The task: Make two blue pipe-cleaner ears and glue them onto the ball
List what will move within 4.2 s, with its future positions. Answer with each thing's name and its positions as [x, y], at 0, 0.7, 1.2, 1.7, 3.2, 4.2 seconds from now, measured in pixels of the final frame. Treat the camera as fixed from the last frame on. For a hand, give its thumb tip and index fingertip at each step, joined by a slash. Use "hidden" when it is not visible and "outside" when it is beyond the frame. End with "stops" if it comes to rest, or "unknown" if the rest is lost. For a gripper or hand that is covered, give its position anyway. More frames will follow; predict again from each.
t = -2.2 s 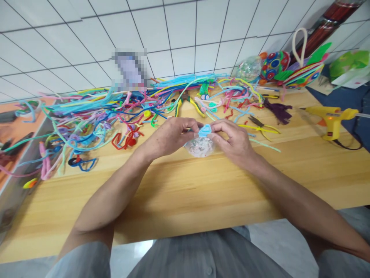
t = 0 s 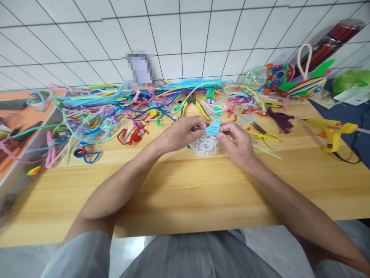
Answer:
clear ball with blue pipe-cleaner ears: [206, 144] [207, 135] [204, 124] [203, 124] [203, 118] [198, 113]
left hand: [206, 134]/[204, 135] [200, 148]/[198, 123] [203, 134]/[198, 117] [199, 134]/[195, 117] [199, 132]/[194, 112] [193, 127]/[184, 112]
right hand: [217, 134]/[217, 135] [211, 139]/[219, 125] [209, 125]/[213, 117] [209, 131]/[216, 116] [209, 126]/[215, 115] [219, 122]/[218, 126]

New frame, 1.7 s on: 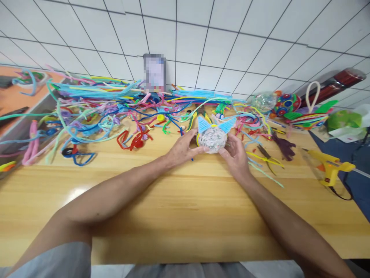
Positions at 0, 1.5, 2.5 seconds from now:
clear ball with blue pipe-cleaner ears: [213, 140] [213, 133] [210, 128]
left hand: [208, 150]/[206, 130] [208, 147]/[204, 125] [203, 141]/[194, 124]
right hand: [219, 149]/[226, 133] [219, 143]/[224, 131] [230, 141]/[227, 144]

